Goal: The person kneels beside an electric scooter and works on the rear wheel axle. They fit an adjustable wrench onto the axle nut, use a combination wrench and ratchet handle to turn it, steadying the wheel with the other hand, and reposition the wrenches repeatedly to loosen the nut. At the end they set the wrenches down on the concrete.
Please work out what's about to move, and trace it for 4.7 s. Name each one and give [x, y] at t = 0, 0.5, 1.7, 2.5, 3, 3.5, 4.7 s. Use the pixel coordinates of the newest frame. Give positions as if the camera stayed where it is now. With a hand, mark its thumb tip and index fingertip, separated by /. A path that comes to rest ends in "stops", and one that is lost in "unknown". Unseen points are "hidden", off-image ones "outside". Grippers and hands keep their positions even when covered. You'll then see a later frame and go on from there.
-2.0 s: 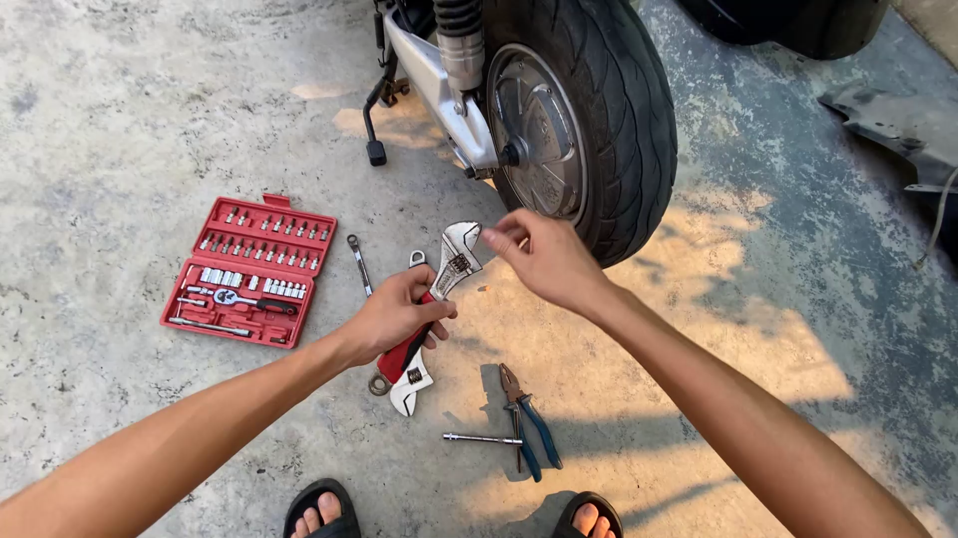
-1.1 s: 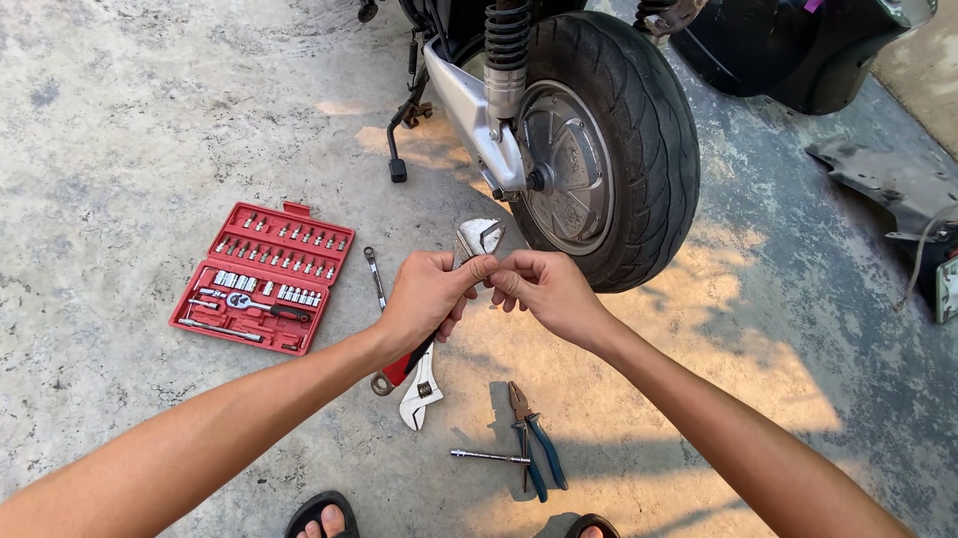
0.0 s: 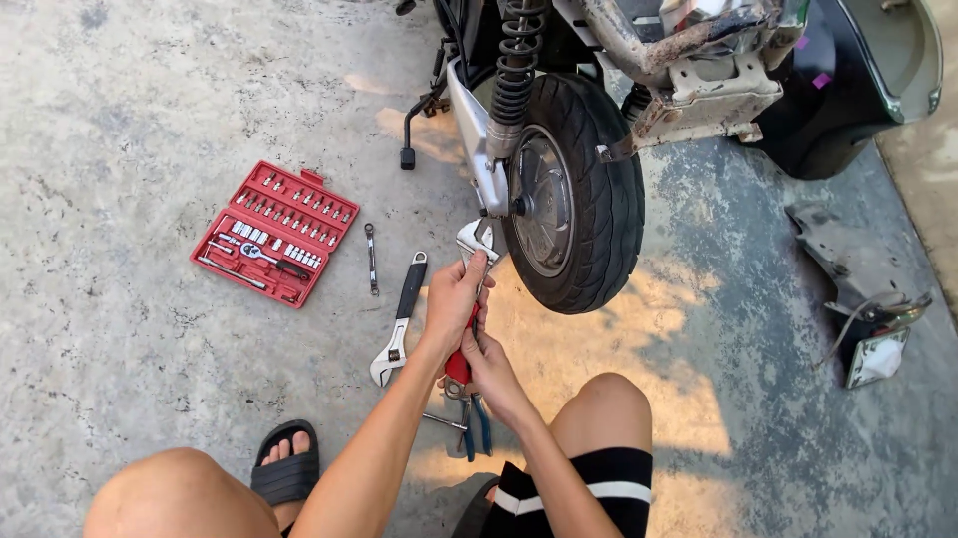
red-handled adjustable wrench: [470, 314] [454, 301] [402, 230] [408, 231] stops
left hand: [483, 252]/[492, 282] [462, 252]/[471, 286] [446, 224]/[444, 241] [459, 237]/[451, 246] [453, 223]/[448, 242] stops
right hand: [469, 330]/[450, 340] [445, 316]/[424, 321] [399, 260]/[390, 259] [405, 254]/[400, 252] [415, 258]/[413, 254] stops

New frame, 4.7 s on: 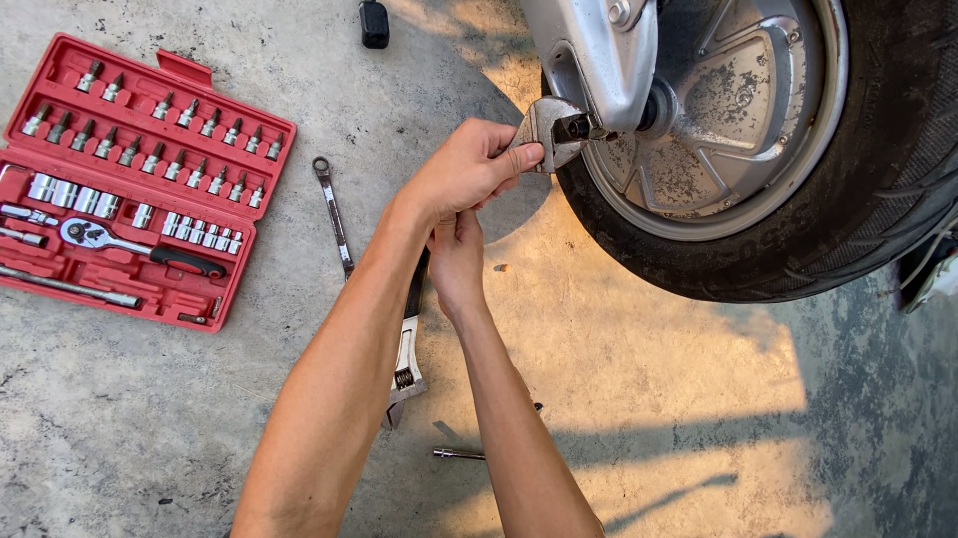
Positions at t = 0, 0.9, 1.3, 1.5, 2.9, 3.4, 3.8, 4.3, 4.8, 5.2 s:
red-handled adjustable wrench: [494, 176] [492, 183] [526, 238] [531, 243] [504, 295] [505, 297] [510, 292] stops
steel axle nut: [566, 130] [566, 130] hidden hidden hidden [580, 132] [590, 136] [569, 136] [580, 137] [572, 116]
left hand: [542, 149]/[517, 178] [545, 158]/[527, 190] [548, 175]/[557, 222] [524, 176]/[571, 214] [603, 138]/[590, 128] [602, 148]/[591, 124] [616, 155]/[609, 119] [591, 144]/[580, 132] [605, 153]/[601, 122] [595, 134]/[586, 111]
right hand: [444, 197]/[430, 195] [459, 206]/[429, 208] [522, 271]/[492, 279] [521, 288]/[502, 299] [499, 322]/[509, 329] [495, 346]/[521, 301] [619, 489]/[612, 450] [756, 309]/[905, 265] [787, 224]/[907, 185] [782, 224]/[909, 190]

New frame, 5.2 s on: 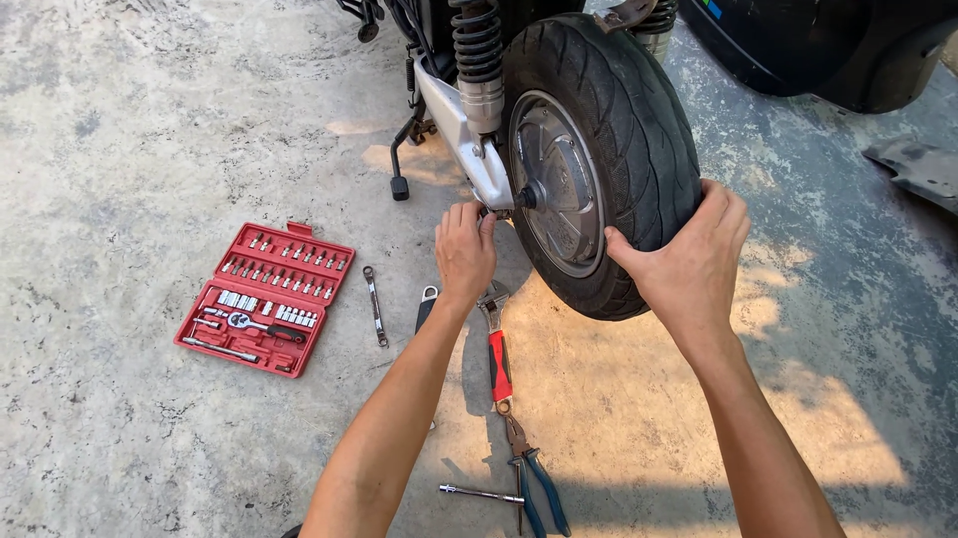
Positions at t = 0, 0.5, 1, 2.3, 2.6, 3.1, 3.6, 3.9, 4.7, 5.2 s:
left hand: [490, 217]/[480, 205] [484, 212]/[479, 211] [486, 211]/[477, 215] [482, 203]/[481, 210] [476, 200]/[481, 206] [480, 197]/[486, 215] [492, 214]/[493, 226] [488, 220]/[486, 217] [485, 210]/[479, 211] [481, 205]/[480, 209]

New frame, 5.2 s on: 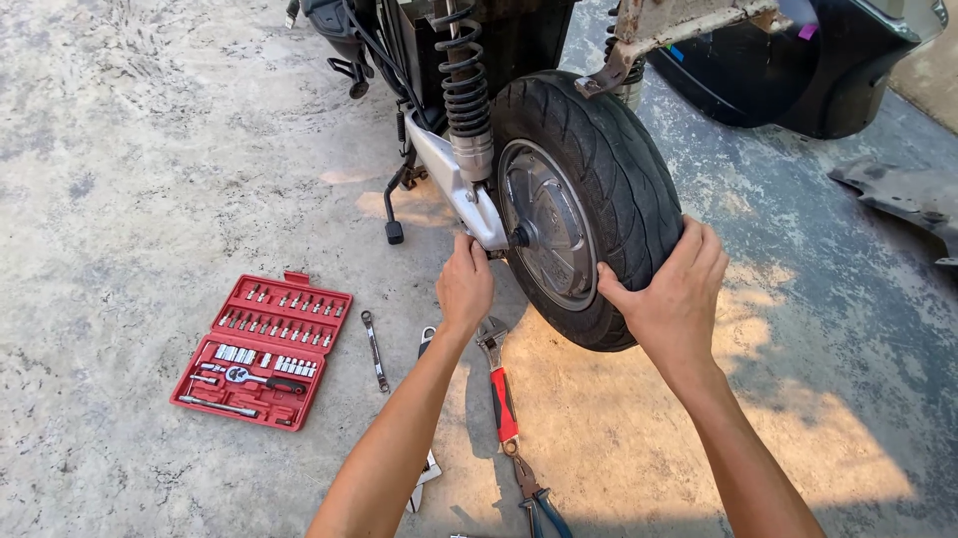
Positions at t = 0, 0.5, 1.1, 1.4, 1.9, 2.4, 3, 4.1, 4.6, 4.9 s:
left hand: [474, 243]/[473, 246] [477, 250]/[476, 260] [477, 251]/[477, 267] [473, 246]/[475, 262] [474, 246]/[474, 260] [476, 249]/[474, 254] [487, 255]/[480, 248] [475, 246]/[479, 261] [490, 263]/[476, 247] [494, 271]/[475, 250]

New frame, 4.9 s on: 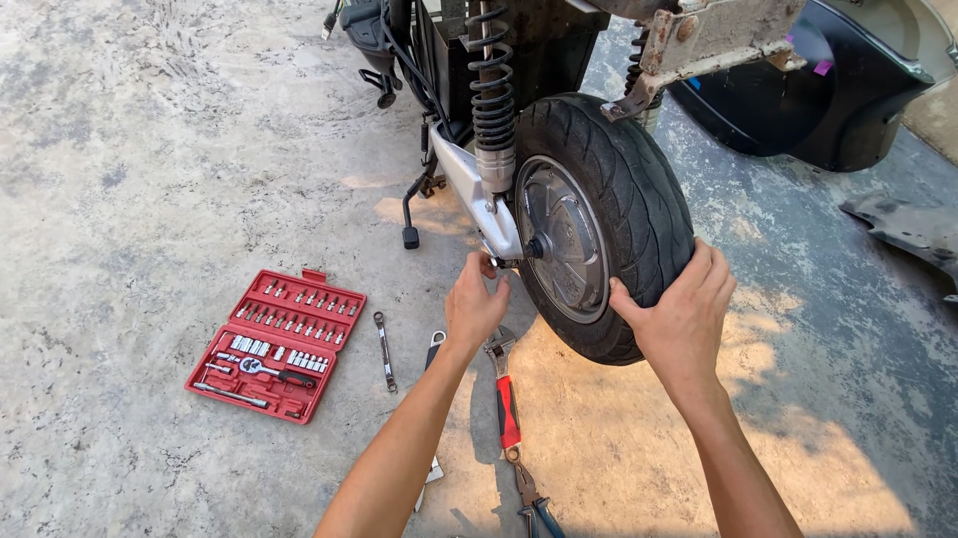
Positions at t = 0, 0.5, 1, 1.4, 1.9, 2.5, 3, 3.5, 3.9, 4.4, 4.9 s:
red-handled adjustable wrench: [504, 395] [504, 395] [504, 395] [504, 395] [495, 380] [458, 348] [459, 326] [443, 323] [431, 319] [413, 302] [412, 290]
steel axle nut: [493, 265] [482, 261] [458, 369] [354, 395] [337, 402] stops
left hand: [505, 279]/[489, 258] [488, 260]/[486, 265] [465, 371]/[453, 363] [365, 390]/[352, 387] [512, 390]/[485, 385] [467, 345]/[456, 352] [467, 324]/[456, 330] [453, 323]/[444, 334] [443, 322]/[439, 327] [423, 309]/[425, 313] [419, 298]/[423, 302]
right hand: [615, 284]/[700, 240] [613, 286]/[697, 242] [609, 282]/[689, 239] [609, 282]/[692, 241] [603, 280]/[683, 240] [602, 288]/[652, 240] [603, 291]/[641, 243] [601, 291]/[637, 240] [599, 290]/[635, 242] [594, 289]/[630, 234] [593, 286]/[629, 232]

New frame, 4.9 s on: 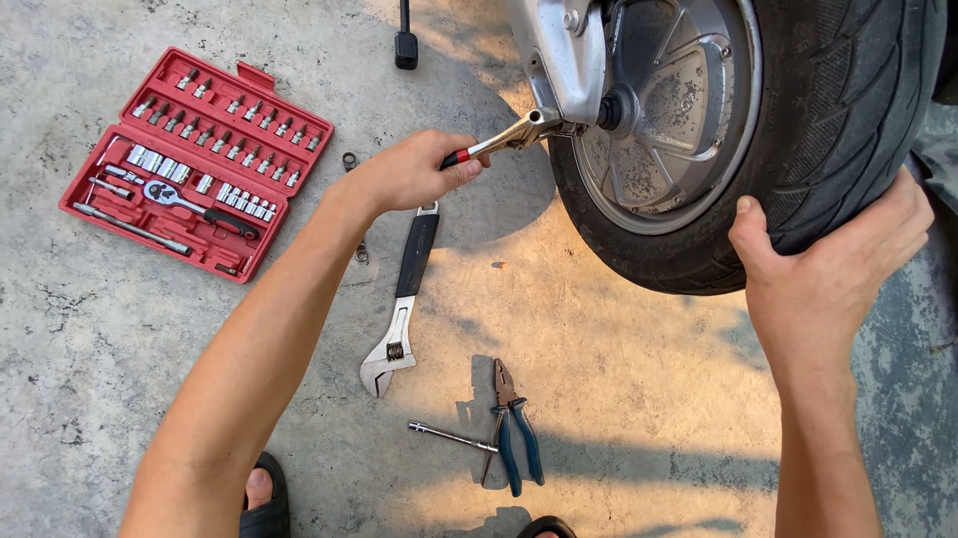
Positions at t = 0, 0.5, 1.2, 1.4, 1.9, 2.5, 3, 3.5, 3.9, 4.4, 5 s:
red-handled adjustable wrench: [469, 154] [470, 157] [475, 141] [472, 140] [487, 145] [504, 155] [502, 157] [508, 148] stops
black-handled adjustable wrench: [404, 297] [404, 297] [404, 297] [414, 281] [328, 370] [311, 326] [349, 309] [380, 273] [373, 263] [380, 210] [375, 5]
left hand: [481, 170]/[475, 173] [488, 188]/[474, 183] [439, 260]/[452, 244] [405, 307]/[419, 309] [404, 401]/[395, 383] [443, 321]/[378, 360] [462, 301]/[420, 340] [500, 220]/[446, 281] [495, 198]/[447, 268] [502, 179]/[452, 226] [588, 102]/[515, 112]
right hand: [757, 226]/[891, 176] [710, 310]/[805, 365] [527, 118]/[506, 102] [526, 115]/[505, 100] [538, 121]/[518, 114] [551, 130]/[531, 123] [547, 131]/[528, 123] [546, 129]/[526, 122] [548, 129]/[527, 123] [548, 131]/[528, 127] [527, 135]/[530, 127]

